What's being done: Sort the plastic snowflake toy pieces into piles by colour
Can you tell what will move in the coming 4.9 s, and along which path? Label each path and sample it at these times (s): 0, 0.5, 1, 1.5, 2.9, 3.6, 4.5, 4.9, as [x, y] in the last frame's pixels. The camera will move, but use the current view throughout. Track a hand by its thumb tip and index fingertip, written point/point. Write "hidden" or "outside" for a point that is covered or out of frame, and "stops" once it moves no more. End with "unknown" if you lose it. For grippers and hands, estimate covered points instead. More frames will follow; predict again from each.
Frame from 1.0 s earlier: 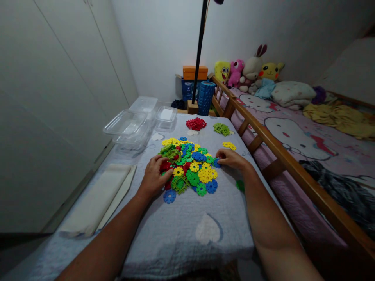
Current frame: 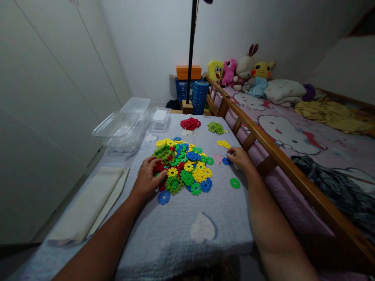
green snowflake piece: [209, 161] [210, 161] [229, 167] [239, 179] stops
yellow snowflake piece: hidden hidden hidden [207, 173] [207, 172] [221, 143] stops
left hand: [166, 170]/[163, 162] [166, 170]/[163, 162] [178, 192]/[173, 165] [176, 186]/[173, 166] [174, 178]/[169, 160] [175, 182]/[170, 162] [175, 180]/[169, 161] [174, 177]/[168, 160]
right hand: [227, 156]/[226, 155] [210, 164]/[209, 158] [230, 166]/[229, 164] [240, 177]/[237, 176] [209, 173]/[208, 170] [223, 143]/[224, 141] [205, 157]/[203, 154] [205, 162]/[205, 157]

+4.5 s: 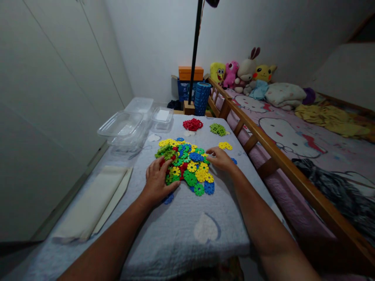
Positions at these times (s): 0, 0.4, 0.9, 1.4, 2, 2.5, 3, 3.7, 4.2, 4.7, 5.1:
green snowflake piece: [207, 159] [209, 160] [234, 163] [246, 180] stops
blue snowflake piece: hidden hidden [197, 157] [197, 157] [197, 157] [195, 158] [212, 148] [238, 160] stops
right hand: [208, 158]/[206, 155] [207, 163]/[208, 158] [233, 161]/[232, 160] [245, 176]/[245, 176] [202, 161]/[201, 155] [194, 160]/[192, 157] [213, 151]/[210, 154] [241, 159]/[239, 158] [228, 155]/[226, 153] [198, 162]/[195, 154] [202, 159]/[199, 153]

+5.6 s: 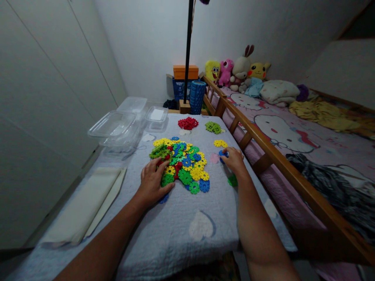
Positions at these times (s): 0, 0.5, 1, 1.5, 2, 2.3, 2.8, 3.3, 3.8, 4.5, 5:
blue snowflake piece: [197, 158] [197, 158] [197, 158] [204, 155] [227, 152] [228, 156] stops
yellow snowflake piece: hidden hidden hidden hidden hidden [204, 161] [204, 161] [204, 161] [219, 143] [225, 142] [223, 142]
right hand: [223, 157]/[222, 153] [221, 159]/[218, 158] [196, 162]/[195, 154] [204, 158]/[201, 152] [225, 155]/[224, 151] [227, 158]/[226, 155] [210, 161]/[208, 156] [207, 164]/[203, 160] [219, 148]/[220, 142] [226, 143]/[223, 141] [195, 170]/[198, 156]

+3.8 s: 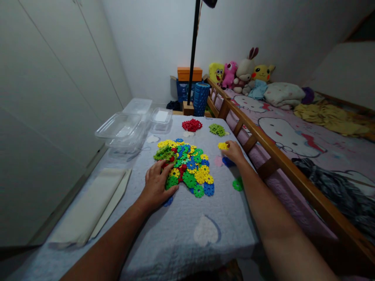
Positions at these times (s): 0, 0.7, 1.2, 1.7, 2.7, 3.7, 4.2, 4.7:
yellow snowflake piece: hidden hidden hidden hidden [198, 160] [224, 143] [225, 144] [226, 145]
left hand: [176, 184]/[174, 165] [176, 185]/[174, 165] [176, 183]/[173, 164] [178, 184]/[173, 165] [171, 173]/[168, 164] [160, 157]/[158, 153] [158, 156]/[158, 154] [156, 156]/[157, 155]
right hand: [223, 150]/[224, 144] [230, 145]/[227, 144] [199, 172]/[202, 158] [187, 168]/[193, 156] [199, 163]/[197, 157] [228, 142]/[226, 141] [229, 143]/[227, 142] [204, 160]/[203, 161]

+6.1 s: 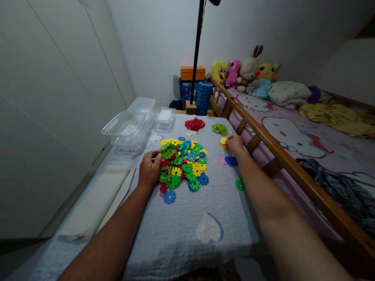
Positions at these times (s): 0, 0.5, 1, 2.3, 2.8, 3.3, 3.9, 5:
green snowflake piece: [202, 161] [202, 161] [202, 161] [216, 161] [242, 181] [243, 183] [242, 184] hidden
blue snowflake piece: hidden hidden hidden [204, 179] [204, 179] [204, 179] [204, 179] [223, 163]

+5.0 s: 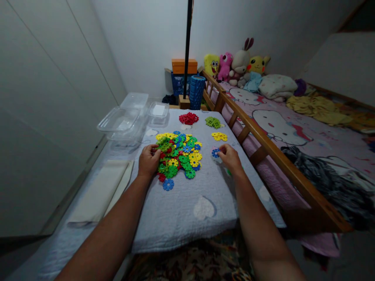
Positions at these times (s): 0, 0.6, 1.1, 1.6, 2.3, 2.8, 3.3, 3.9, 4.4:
blue snowflake piece: [216, 153] [231, 151] stops
yellow snowflake piece: hidden [197, 157] [197, 157] [198, 157] [218, 139] [227, 135] stops
right hand: [218, 153]/[217, 152] [236, 151]/[234, 150] [203, 156]/[201, 154] [201, 160]/[199, 155] [220, 141]/[221, 139] [229, 136]/[231, 135] [229, 135]/[230, 136] [199, 152]/[196, 146] [197, 153]/[194, 152]

